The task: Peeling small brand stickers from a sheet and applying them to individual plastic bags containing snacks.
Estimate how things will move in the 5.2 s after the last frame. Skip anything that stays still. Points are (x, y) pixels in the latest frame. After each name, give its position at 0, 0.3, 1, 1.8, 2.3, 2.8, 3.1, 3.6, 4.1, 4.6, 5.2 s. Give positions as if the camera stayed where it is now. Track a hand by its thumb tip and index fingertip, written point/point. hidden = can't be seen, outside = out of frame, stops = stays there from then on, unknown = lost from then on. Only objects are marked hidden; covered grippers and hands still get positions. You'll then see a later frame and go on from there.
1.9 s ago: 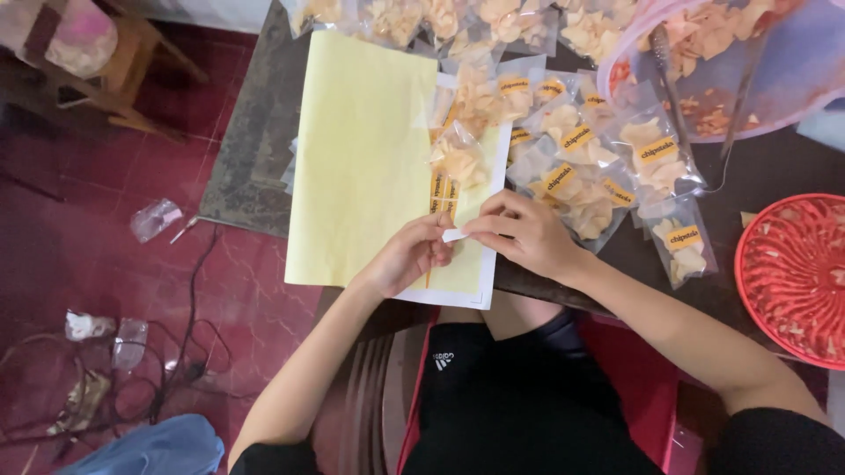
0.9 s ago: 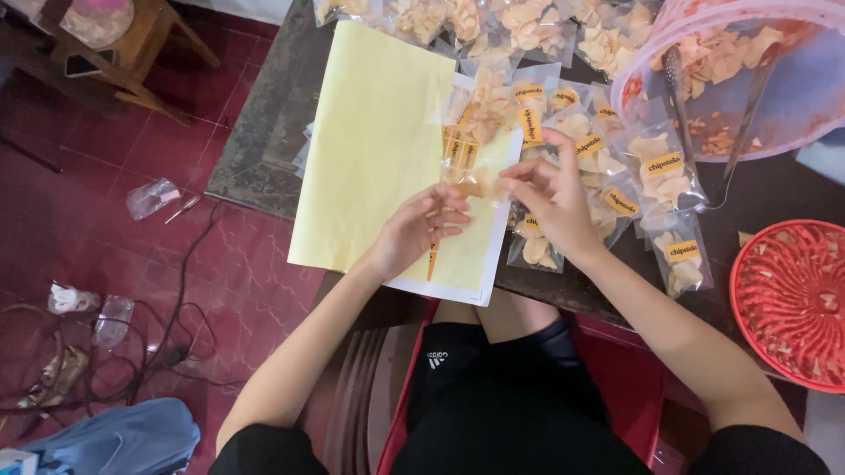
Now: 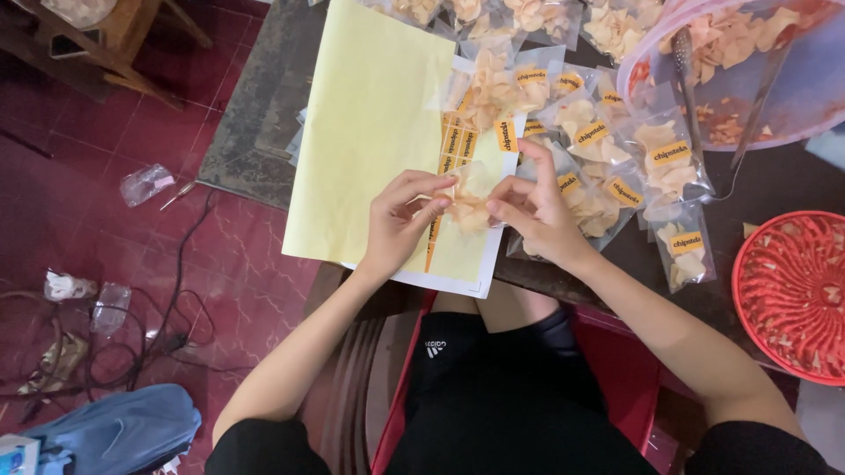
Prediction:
small clear bag of chips: (471, 203) (460, 210) (461, 210) (467, 206) (467, 203) (470, 200) (452, 181) (448, 181) (429, 169) (445, 180) (470, 199)
orange brand sticker: (506, 136) (504, 158) (507, 135) (510, 130) (523, 123) (530, 119) (532, 118) (512, 173) (541, 193) (536, 192) (479, 206)
left hand: (451, 201)/(451, 177) (442, 196)/(438, 169) (448, 195)/(447, 169) (477, 229)/(475, 179) (477, 232)/(472, 171) (476, 232)/(470, 170) (452, 198)/(433, 154) (457, 202)/(444, 159) (439, 191)/(409, 140) (451, 199)/(431, 146) (480, 226)/(466, 169)
right hand: (493, 207)/(513, 145) (486, 214)/(509, 163) (490, 208)/(515, 145) (482, 214)/(517, 139) (487, 211)/(530, 132) (487, 206)/(533, 126) (522, 177)/(536, 129) (509, 182)/(521, 178) (529, 198)/(554, 200) (531, 179)/(528, 182) (485, 201)/(479, 194)

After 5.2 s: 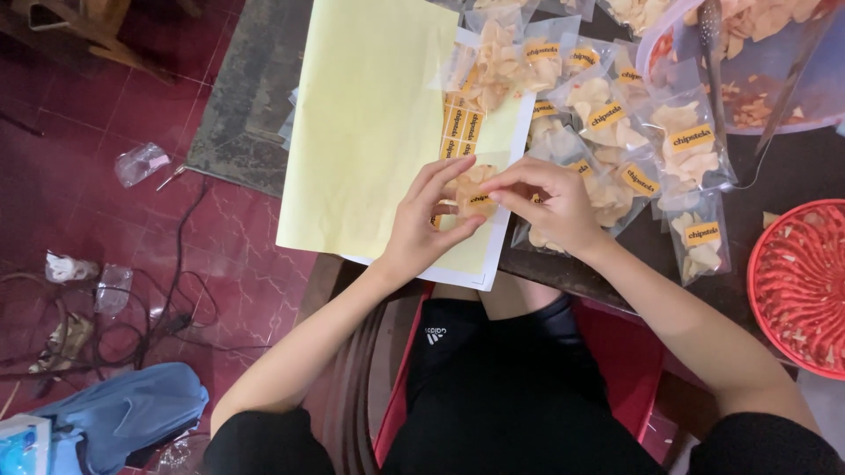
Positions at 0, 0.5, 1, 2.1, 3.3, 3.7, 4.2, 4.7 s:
small clear bag of chips: (475, 189) (474, 189) (476, 189) (476, 191) (477, 200) (473, 206) stops
orange brand sticker: (485, 198) (482, 202) (480, 199) (475, 202) (477, 208) (473, 214) (476, 210) (469, 214)
left hand: (485, 218)/(471, 157) (481, 215)/(466, 156) (483, 220)/(470, 157) (473, 207)/(474, 164) (463, 215)/(481, 185) (466, 223)/(481, 190) (463, 215)/(473, 171) (475, 222)/(467, 175)
right hand: (492, 192)/(484, 185) (491, 198)/(489, 187) (487, 196)/(485, 179) (487, 200)/(491, 167) (490, 205)/(505, 153) (489, 208)/(486, 173) (496, 204)/(489, 172) (496, 208)/(488, 179)

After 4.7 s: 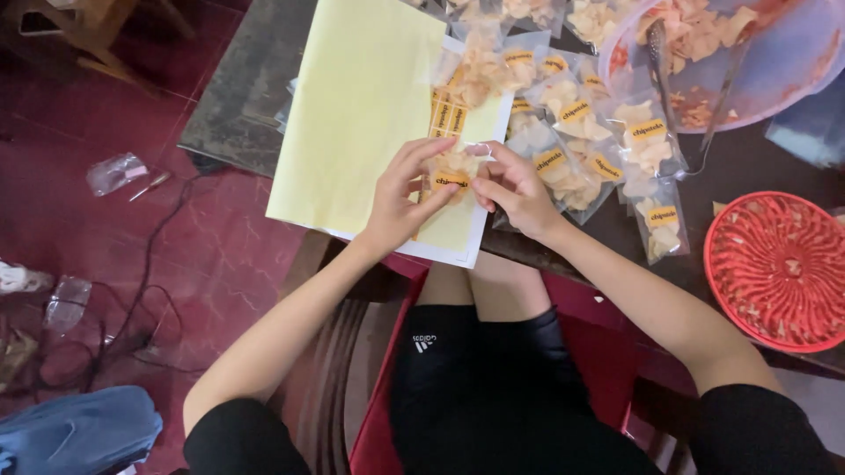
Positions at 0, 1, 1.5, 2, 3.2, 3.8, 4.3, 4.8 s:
small clear bag of chips: (453, 169) (455, 167) (461, 163) (464, 154) (457, 164) stops
orange brand sticker: (452, 181) (452, 180) (457, 176) (458, 171) (457, 177) (458, 175) (457, 172) (460, 166)
left hand: (457, 185)/(451, 137) (448, 185)/(451, 142) (446, 176)/(459, 140) (453, 176)/(462, 140) (457, 183)/(456, 130) (442, 170)/(457, 126) (449, 177)/(448, 127) (455, 180)/(461, 137)
right hand: (476, 181)/(469, 152) (466, 181)/(471, 138) (470, 179)/(490, 129) (466, 183)/(506, 119) (468, 184)/(481, 136) (476, 180)/(480, 136) (470, 182)/(479, 127) (477, 172)/(485, 122)

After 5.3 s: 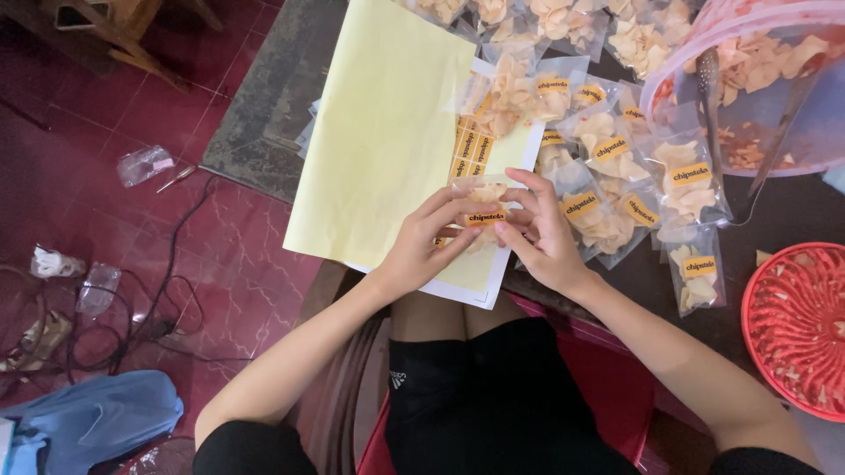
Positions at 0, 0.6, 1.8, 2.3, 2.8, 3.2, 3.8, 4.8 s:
left hand: (485, 229)/(496, 206) (474, 217)/(470, 187) (474, 219)/(477, 174) (465, 209)/(475, 173) (454, 204)/(473, 175) (469, 220)/(470, 166) (479, 226)/(489, 184) (471, 204)/(473, 166)
right hand: (501, 226)/(511, 171) (496, 219)/(504, 167) (502, 211)/(490, 190) (493, 220)/(488, 192) (499, 215)/(489, 192) (495, 214)/(486, 194) (492, 222)/(482, 202) (499, 210)/(512, 166)

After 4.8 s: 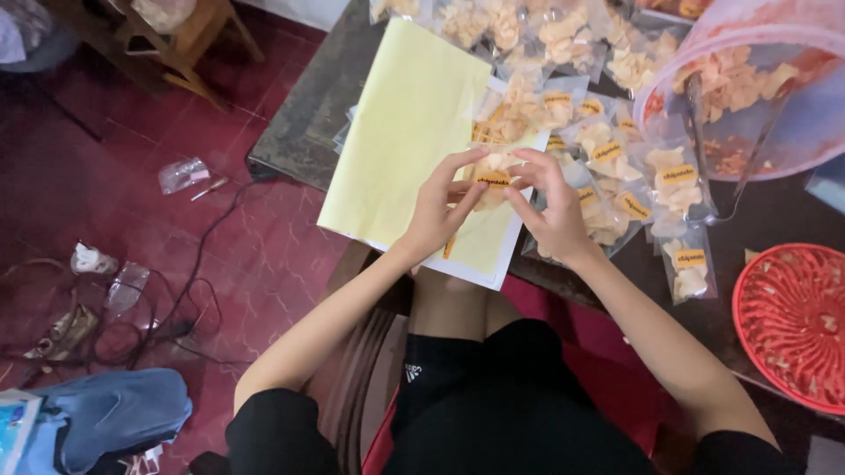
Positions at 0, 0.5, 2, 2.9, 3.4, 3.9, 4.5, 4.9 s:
small clear bag of chips: (494, 174) (486, 150) (494, 169) (494, 172) (491, 165) (489, 161) stops
orange brand sticker: (492, 181) (487, 156) (492, 175) (495, 174) (491, 170) (489, 170) (487, 164) (489, 162)
left hand: (483, 182)/(485, 149) (487, 165)/(475, 132) (499, 177)/(495, 155) (477, 159)/(494, 148) (488, 171)/(488, 146) (473, 170)/(485, 143) (475, 170)/(488, 135) (476, 167)/(485, 142)
right hand: (507, 188)/(518, 150) (495, 162)/(501, 128) (508, 179)/(504, 152) (512, 181)/(501, 155) (509, 172)/(508, 139) (502, 177)/(484, 166) (496, 172)/(484, 156) (504, 166)/(495, 146)

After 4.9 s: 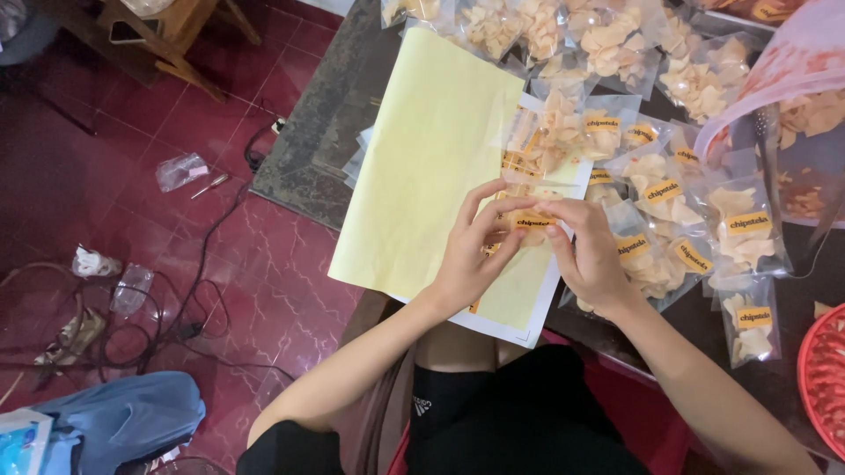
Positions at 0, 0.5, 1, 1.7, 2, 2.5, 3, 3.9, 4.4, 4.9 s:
left hand: (517, 228)/(529, 202) (515, 221)/(522, 203) (518, 220)/(521, 213) (521, 224)/(529, 203) (530, 229)/(532, 195) (540, 239)/(540, 194) (532, 242)/(530, 187) (535, 245)/(534, 188) (530, 236)/(533, 191) (531, 238)/(534, 195)
right hand: (548, 224)/(539, 201) (534, 236)/(539, 202) (538, 233)/(538, 206) (561, 218)/(545, 209) (560, 219)/(542, 206) (559, 217)/(547, 203) (542, 229)/(529, 201) (540, 228)/(530, 203) (557, 215)/(536, 193) (554, 218)/(543, 193)

